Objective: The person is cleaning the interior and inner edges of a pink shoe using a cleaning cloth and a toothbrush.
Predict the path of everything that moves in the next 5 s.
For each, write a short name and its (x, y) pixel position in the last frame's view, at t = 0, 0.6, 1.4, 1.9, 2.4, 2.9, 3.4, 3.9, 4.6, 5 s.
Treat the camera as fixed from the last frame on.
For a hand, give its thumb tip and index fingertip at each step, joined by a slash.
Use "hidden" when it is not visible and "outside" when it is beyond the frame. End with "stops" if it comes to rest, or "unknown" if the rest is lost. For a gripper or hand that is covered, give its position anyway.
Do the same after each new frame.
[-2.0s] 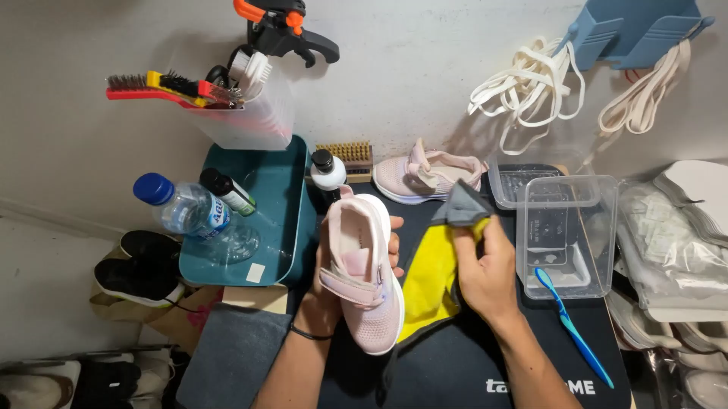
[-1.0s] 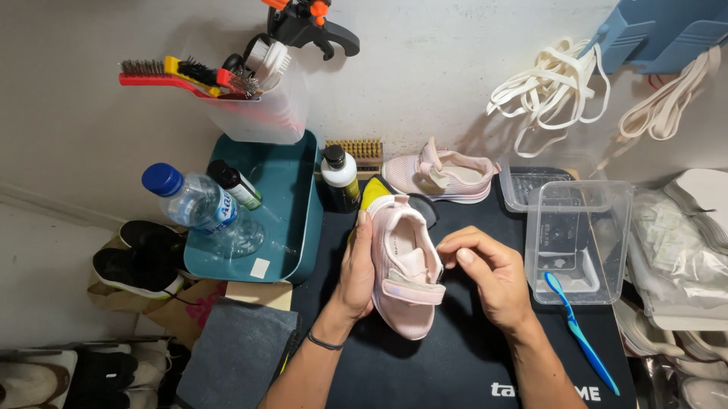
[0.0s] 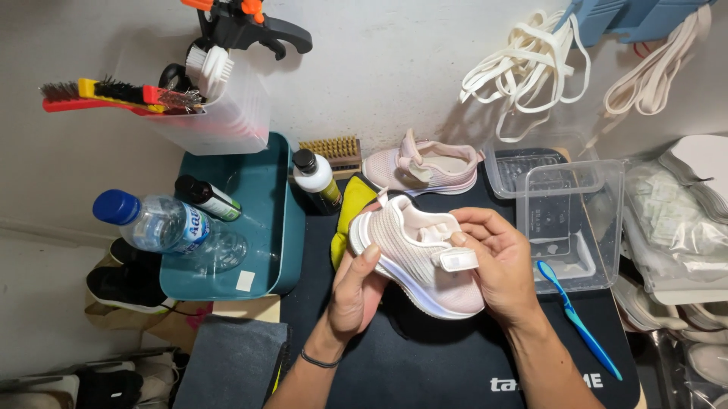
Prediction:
pink child's sneaker: (419, 257) (421, 259) (416, 257) (433, 284) (431, 279) (432, 277) (404, 230) (407, 225) (407, 235) (410, 240)
left hand: (378, 243)/(375, 199) (361, 246)/(365, 201) (413, 273)/(396, 203) (405, 287)/(430, 237) (401, 253)/(405, 226) (422, 298)/(418, 229) (424, 270)/(382, 203) (417, 267)/(372, 201) (412, 261)/(380, 207) (385, 247)/(381, 204)
right hand: (458, 233)/(454, 215) (455, 237)/(462, 229) (441, 249)/(434, 258) (448, 236)/(473, 227) (468, 233)/(490, 241) (474, 230)/(488, 239) (446, 241)/(454, 223) (438, 243)/(430, 233) (437, 259)/(427, 217) (433, 263)/(428, 256)

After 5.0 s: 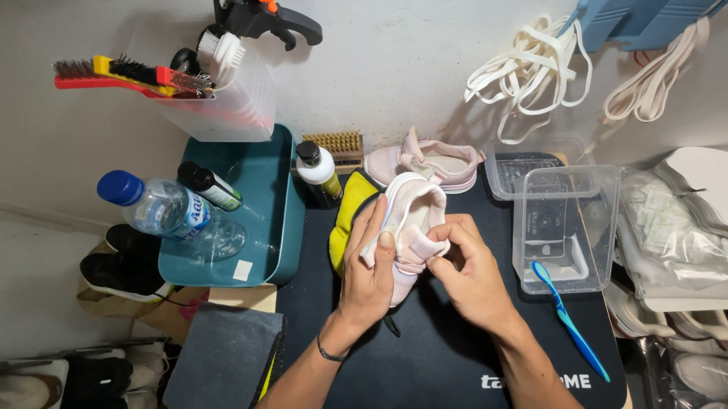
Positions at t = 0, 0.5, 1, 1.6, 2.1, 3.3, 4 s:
pink child's sneaker: (409, 234) (394, 234) (392, 229) (394, 231) (410, 290) (410, 288) (420, 290)
left hand: (384, 239)/(382, 197) (360, 227)/(365, 197) (382, 236)/(357, 186) (384, 234)/(358, 183) (386, 251)/(413, 265) (390, 244)/(401, 266) (405, 265)/(408, 271)
right hand: (430, 258)/(426, 251) (404, 274)/(400, 275) (404, 281)/(434, 262) (413, 270)/(403, 245) (425, 258)/(421, 259) (444, 247)/(424, 270) (447, 241)/(428, 266)

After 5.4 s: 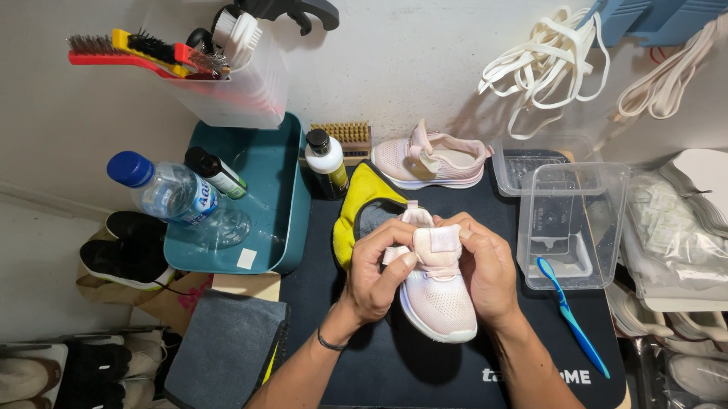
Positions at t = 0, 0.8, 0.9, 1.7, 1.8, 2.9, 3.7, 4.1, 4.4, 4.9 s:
pink child's sneaker: (435, 277) (439, 266) (434, 268) (412, 293) (417, 290) (417, 270) (438, 248) (446, 256) (446, 270) (442, 269)
left hand: (415, 251)/(421, 258) (384, 216)/(393, 191) (378, 214)/(390, 189) (383, 219)/(412, 210) (387, 222)/(410, 209) (426, 284)/(397, 217) (443, 308)/(418, 227) (414, 322)/(423, 248) (436, 298)/(448, 234) (441, 282)/(431, 270)
right hand: (462, 229)/(443, 254) (488, 226)/(463, 248) (479, 233)/(457, 254) (425, 255)/(433, 233) (425, 256)/(433, 233) (436, 263)/(441, 244) (452, 269)/(459, 236) (470, 277)/(471, 260) (475, 286)/(474, 279) (451, 272)/(453, 269)

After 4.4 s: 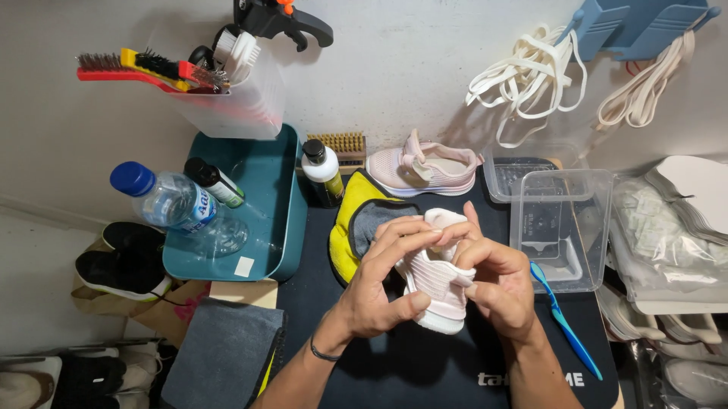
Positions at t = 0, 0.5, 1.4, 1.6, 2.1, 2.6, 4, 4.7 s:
pink child's sneaker: (437, 273) (433, 272) (438, 283) (441, 291) (414, 244) (448, 276) (466, 301) (416, 306)
left hand: (427, 299)/(438, 238) (433, 285)/(423, 273) (384, 235)/(389, 201) (387, 252)/(420, 231) (397, 266)/(361, 230) (398, 261)/(410, 236) (424, 302)/(427, 270) (404, 244)/(402, 237)
right hand: (465, 288)/(465, 281) (442, 275)/(444, 272) (462, 313)/(475, 311) (489, 321)/(499, 316) (441, 282)/(447, 216) (499, 212)/(461, 201) (450, 294)/(409, 241) (438, 231)/(424, 233)

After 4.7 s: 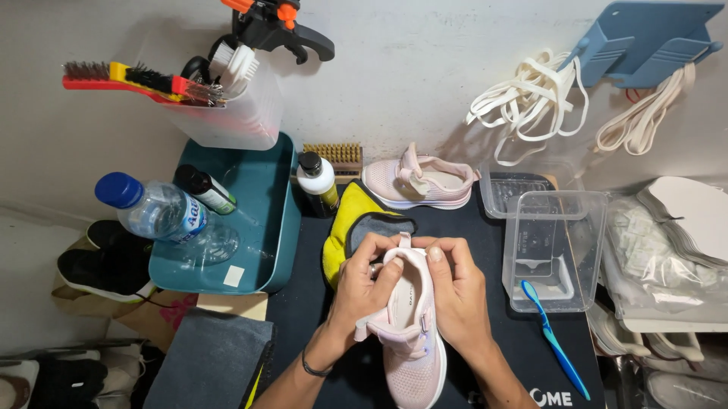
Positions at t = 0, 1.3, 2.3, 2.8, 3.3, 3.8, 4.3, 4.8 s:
pink child's sneaker: (409, 325) (418, 321) (427, 307) (435, 304) (443, 292) (440, 289) (409, 268) (412, 279)
yellow and grey cleaning cloth: (362, 227) (362, 227) (362, 227) (362, 227) (371, 237) (363, 258) (330, 278) (321, 283)
left hand: (400, 262)/(398, 253) (403, 258)/(409, 245) (405, 262)/(407, 247) (411, 271)/(414, 244) (397, 263)/(383, 223) (351, 272)/(367, 252) (364, 315)/(359, 279) (384, 334)/(383, 301)
right hand: (434, 250)/(420, 250) (433, 253)/(418, 246) (450, 242)/(419, 243) (444, 239)/(422, 234) (467, 227)/(442, 221) (479, 230)/(457, 217) (451, 242)/(451, 225) (444, 242)/(444, 222)

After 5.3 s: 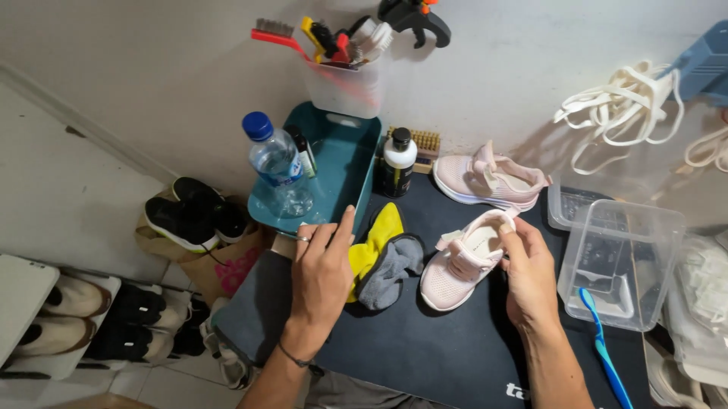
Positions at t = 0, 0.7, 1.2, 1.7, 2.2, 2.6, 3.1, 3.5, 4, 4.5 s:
pink child's sneaker: (466, 259) (468, 258) (498, 235) (483, 220) (479, 222) (452, 187) (445, 190) (503, 186) (511, 182) (506, 177)
pink child's sneaker: (489, 180) (489, 180) (489, 180) (489, 180) (489, 180) (510, 177) (488, 224) (502, 278) stops
left hand: (348, 235)/(352, 212) (364, 234)/(351, 204) (480, 286)/(465, 205) (460, 258)/(464, 217) (469, 261)/(455, 211) (450, 229)/(424, 193) (440, 224)/(413, 194) (486, 213)/(473, 183) (482, 193)/(491, 164) (476, 190)/(477, 144)
right hand: (499, 225)/(507, 216) (504, 222)/(510, 210) (547, 222)/(540, 205) (540, 221)/(539, 212) (529, 231)/(531, 215) (506, 217)/(516, 173) (484, 245)/(493, 239) (512, 304)/(517, 306) stops

